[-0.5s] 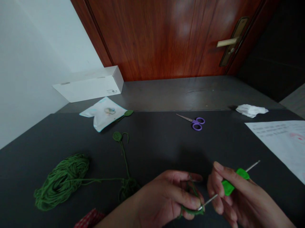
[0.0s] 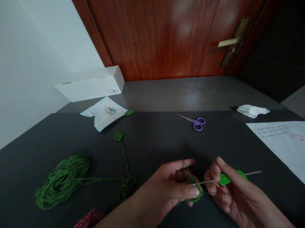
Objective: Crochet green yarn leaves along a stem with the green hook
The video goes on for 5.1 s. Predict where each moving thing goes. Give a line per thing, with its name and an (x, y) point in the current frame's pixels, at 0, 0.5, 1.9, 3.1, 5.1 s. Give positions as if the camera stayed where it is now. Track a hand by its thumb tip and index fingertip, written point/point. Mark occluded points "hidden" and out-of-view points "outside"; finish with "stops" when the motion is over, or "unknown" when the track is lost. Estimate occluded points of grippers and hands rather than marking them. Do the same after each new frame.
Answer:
green-handled crochet hook: (231, 177) (233, 175) (247, 184) (255, 190) (270, 217)
green crochet leaf in progress: (195, 193) (194, 193) (199, 194) (200, 191) (224, 219)
left hand: (204, 193)/(197, 162) (205, 192)/(189, 156) (209, 195)/(179, 150) (212, 204)/(169, 141) (172, 174)/(184, 148)
right hand: (216, 161)/(216, 180) (217, 158)/(217, 179) (209, 190)/(224, 189) (208, 198)/(220, 194) (237, 227)/(248, 222)

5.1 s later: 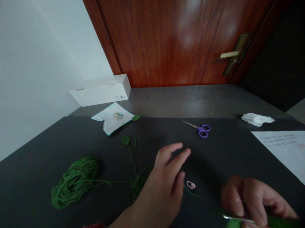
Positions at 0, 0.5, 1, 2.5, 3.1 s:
green-handled crochet hook: (279, 222) hidden hidden (279, 219) (267, 191)
green crochet leaf in progress: (234, 224) hidden hidden (225, 208) (218, 185)
left hand: (180, 178)/(191, 153) (143, 152)/(165, 157) (185, 170)/(188, 163) (199, 197)/(203, 211) (203, 198)/(207, 207)

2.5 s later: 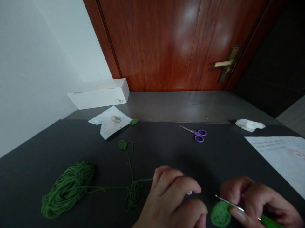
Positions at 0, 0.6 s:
green-handled crochet hook: (272, 223) (260, 196)
green crochet leaf in progress: (221, 214) (214, 191)
right hand: (230, 211)/(251, 221) (222, 186)/(229, 187)

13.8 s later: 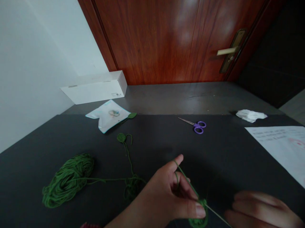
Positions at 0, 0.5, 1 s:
green crochet leaf in progress: (199, 215) (197, 212) (205, 225)
left hand: (212, 220)/(184, 158) (206, 213)/(194, 165) outside/(208, 182)

